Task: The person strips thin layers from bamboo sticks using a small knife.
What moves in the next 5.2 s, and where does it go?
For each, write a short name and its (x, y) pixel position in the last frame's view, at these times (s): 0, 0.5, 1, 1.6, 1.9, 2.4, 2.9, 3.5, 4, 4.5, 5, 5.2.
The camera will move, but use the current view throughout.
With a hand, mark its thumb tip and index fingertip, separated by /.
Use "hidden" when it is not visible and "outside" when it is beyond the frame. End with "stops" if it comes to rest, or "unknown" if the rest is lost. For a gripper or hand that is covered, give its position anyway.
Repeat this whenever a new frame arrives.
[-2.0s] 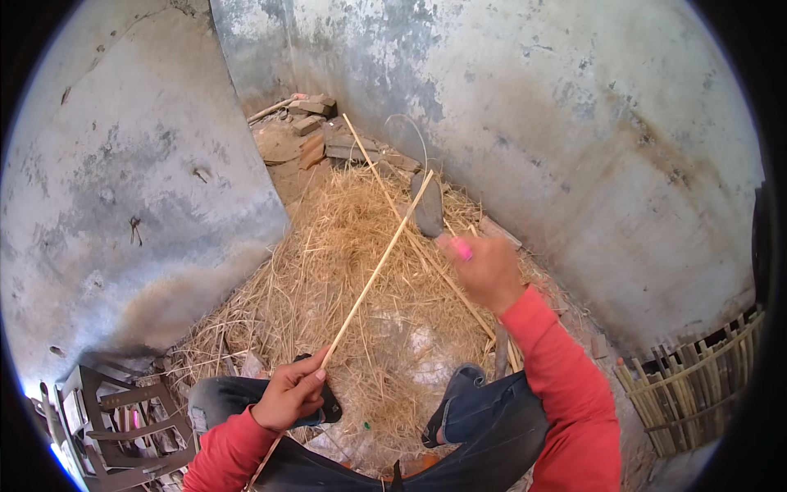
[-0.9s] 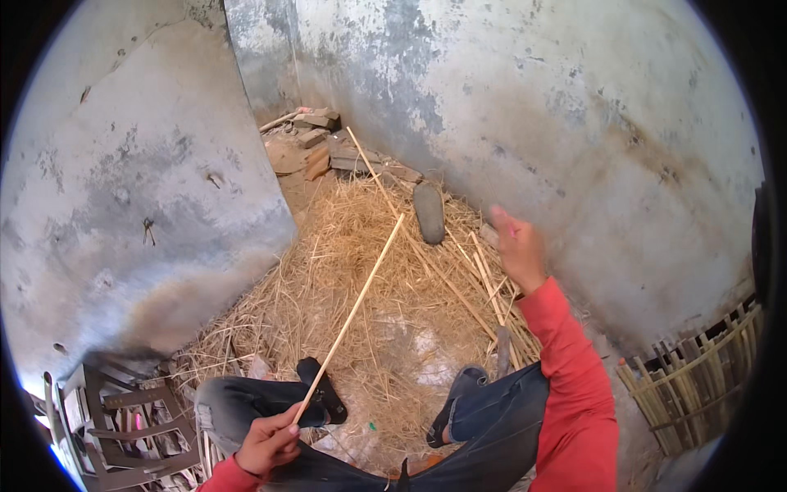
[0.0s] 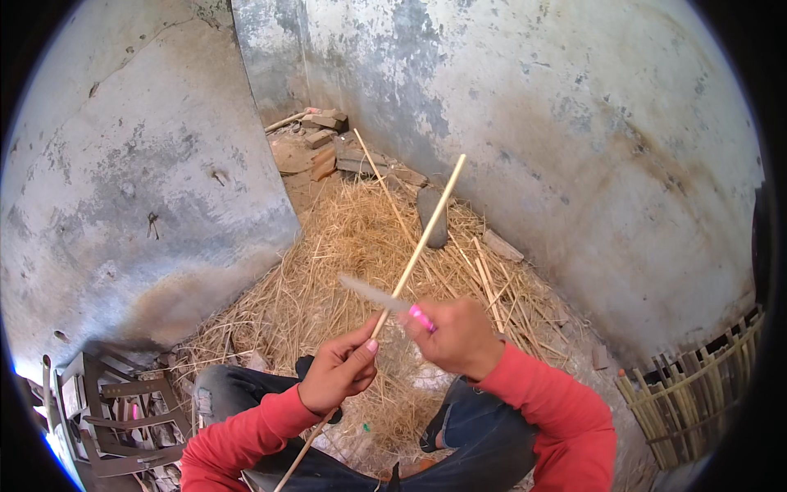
long thin bamboo strip: (386, 312) (404, 328) (378, 309) (368, 315) (403, 336) (374, 323) (361, 317) (373, 334) (374, 325) (366, 324) (365, 335) (384, 335)
small knife with pink handle: (401, 306) (525, 217) (374, 331) (399, 278) (514, 218) (393, 320) (398, 288) (413, 276) (395, 310) (500, 239) (397, 302) (485, 238)
left hand: (375, 345)/(385, 315) (360, 383)/(370, 354) (359, 366)/(366, 335) (355, 366)/(364, 339) (351, 396)/(364, 370) (351, 375)/(365, 350) (345, 368)/(357, 343) (345, 386)/(360, 363) (354, 385)/(362, 355) (342, 403)/(348, 375) (345, 400)/(353, 373) (344, 415)/(353, 388)
right hand: (405, 320)/(427, 325) (510, 208)/(517, 235) (376, 336)/(406, 338) (398, 288)/(421, 294) (492, 218)/(500, 239) (393, 324)/(415, 333) (395, 300)/(427, 303) (421, 273)/(439, 281) (397, 319)/(419, 328) (489, 222)/(496, 247) (402, 303)/(424, 314) (468, 228)/(478, 254)

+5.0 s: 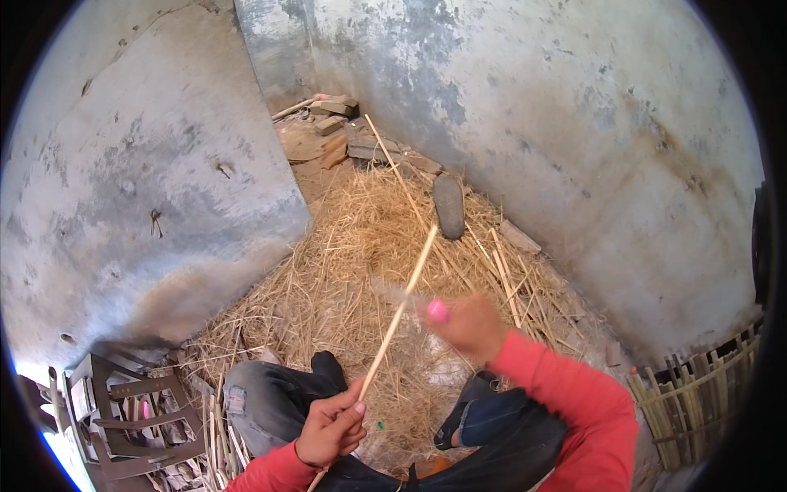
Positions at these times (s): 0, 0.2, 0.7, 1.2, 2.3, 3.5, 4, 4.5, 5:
long thin bamboo strip: (386, 341) (406, 340) (406, 326) (378, 340) (369, 295) (398, 307) (406, 308) (396, 302) (393, 309)
small knife with pink handle: (421, 304) (513, 235) (423, 235) (353, 256) (373, 327) (428, 285) (515, 181) (384, 337) (531, 208)
left hand: (366, 411)/(373, 381) (364, 426)/(374, 397) (414, 385)/(406, 339) (500, 403)/(519, 387) (362, 345)/(374, 320) (377, 373)/(385, 343) (380, 382)/(385, 352) (375, 372)/(379, 346) (372, 378)/(379, 352)
right hand: (426, 306)/(448, 317) (497, 225)/(506, 251) (410, 256)/(422, 264) (382, 275)/(391, 266) (377, 337)/(409, 335) (426, 293)/(452, 312) (508, 190)/(514, 214) (381, 351)/(417, 339) (518, 194)/(530, 224)

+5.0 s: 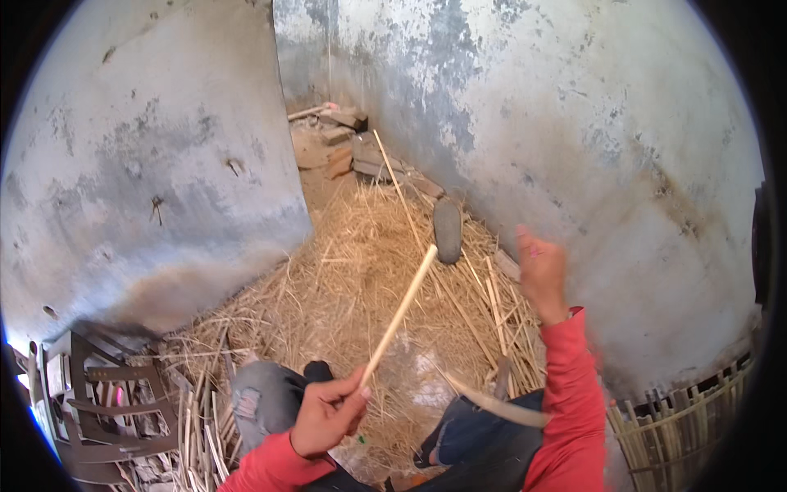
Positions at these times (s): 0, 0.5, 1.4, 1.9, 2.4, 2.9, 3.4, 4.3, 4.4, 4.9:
long thin bamboo strip: (392, 328) (378, 317) (386, 332) (395, 326) (415, 336) (412, 332) (416, 344) (415, 320) (416, 308) (422, 316)
small knife with pink handle: (530, 244) (384, 335) (408, 325) (473, 265) (435, 285) (443, 268) (447, 297) (443, 275) (408, 323) (445, 268)
left hand: (367, 393)/(375, 369) (364, 386)/(364, 362) (367, 393)/(380, 374) (374, 398)/(377, 372) (389, 405)/(394, 385) (389, 400)/(394, 380) (393, 401)/(400, 374) (363, 411)/(376, 404) (362, 408)/(375, 394) (371, 408)/(383, 393)
right hand: (520, 229)/(528, 258) (385, 343)/(407, 344) (408, 334)/(429, 341) (487, 271)/(485, 292) (448, 293)/(450, 311) (452, 282)/(458, 304) (432, 311)/(433, 321) (452, 291)/(456, 313) (427, 323)/(429, 337) (461, 277)/(455, 299)

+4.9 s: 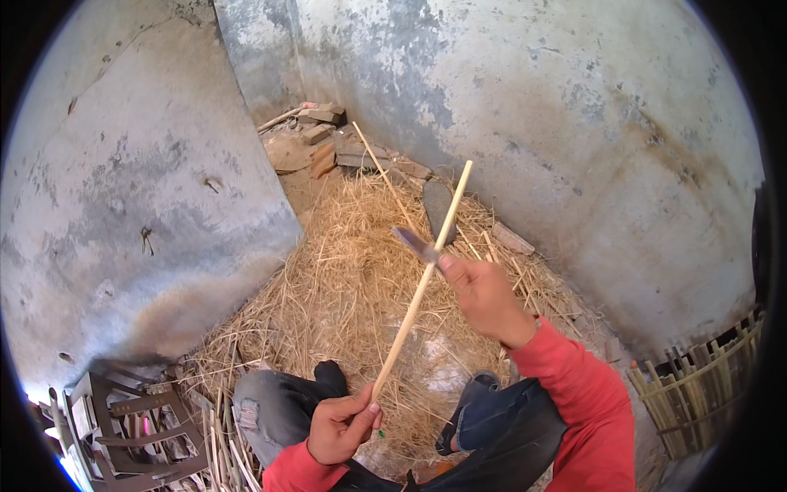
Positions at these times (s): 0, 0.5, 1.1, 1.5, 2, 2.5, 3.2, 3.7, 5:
long thin bamboo strip: (414, 306) (421, 292) (416, 295) (407, 296) (403, 302) (415, 287) (696, 94) (457, 75) (420, 327)
small knife with pink handle: (429, 253) (453, 213) (441, 215) (423, 249) (404, 284) (449, 240) hidden (641, 100) (390, 403)
left hand: (374, 407)/(384, 391) (373, 404)/(390, 383) (370, 406)/(385, 383) (369, 403)/(382, 382) (367, 404)/(381, 381) (369, 409)/(384, 385) (368, 489)/(215, 417) unknown
right hand: (446, 261)/(446, 284) (469, 219)/(463, 246) (458, 221)/(456, 247) (437, 257)/(443, 278) (422, 292)/(434, 318) (458, 241)/(461, 287) unknown

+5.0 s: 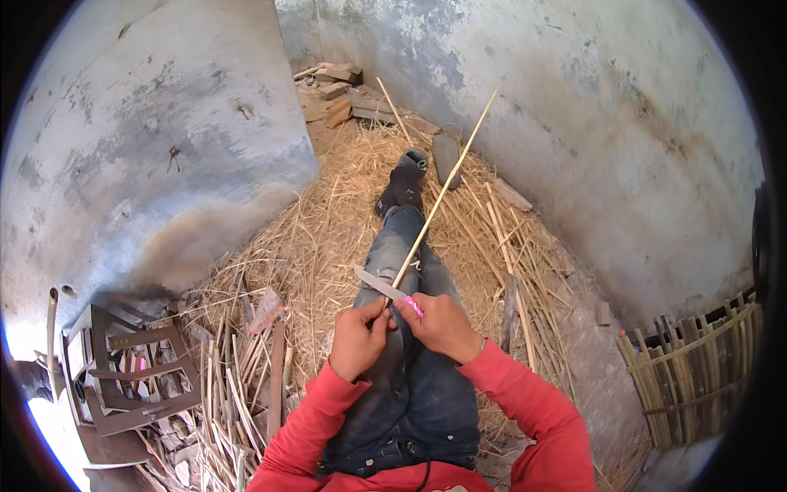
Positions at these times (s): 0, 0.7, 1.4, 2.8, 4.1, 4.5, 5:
long thin bamboo strip: (429, 219) (441, 246) (446, 251) (436, 241) (430, 259) (420, 279) (427, 279)
small knife with pink handle: (397, 295) (508, 213) (482, 232) (408, 313) (396, 338) (474, 269) (492, 236)
left hand: (385, 312)/(390, 302) (375, 357)/(379, 348) (380, 358)/(386, 343) (382, 354)/(393, 348) (363, 368)/(382, 363) (346, 399)/(368, 394) (341, 413)/(362, 409)
right hand: (401, 304)/(416, 315) (507, 214)/(506, 220) (478, 230)/(481, 242) (407, 321)/(435, 327) (396, 345)/(418, 350) (465, 267)/(475, 284) (482, 241)/(488, 260)

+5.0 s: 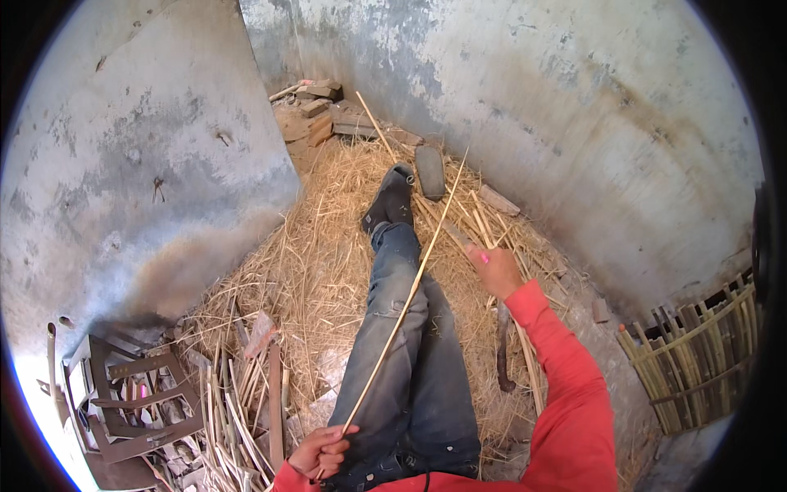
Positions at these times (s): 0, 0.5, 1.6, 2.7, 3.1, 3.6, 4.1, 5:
long thin bamboo strip: (409, 298) (405, 307) (398, 319) (401, 311) (395, 311) (385, 289) (398, 295) (404, 300)
small knife with pink handle: (472, 248) (463, 243) (497, 221) (404, 314) (396, 313) (396, 305) (410, 272) (435, 253)
left hand: (335, 434)/(356, 429) (321, 452)/(337, 448) (304, 462)/(314, 457) (360, 390)/(360, 384) (363, 387)/(363, 381) (357, 369)/(358, 369) (379, 347)/(378, 350) (370, 370)/(368, 360)
right hand: (462, 255)/(470, 272) (453, 255)/(463, 273) (489, 216)/(493, 235) (406, 321)/(429, 317) (397, 322)/(422, 320) (398, 312)/(423, 307) (409, 281)/(434, 284) (445, 252)/(445, 262)

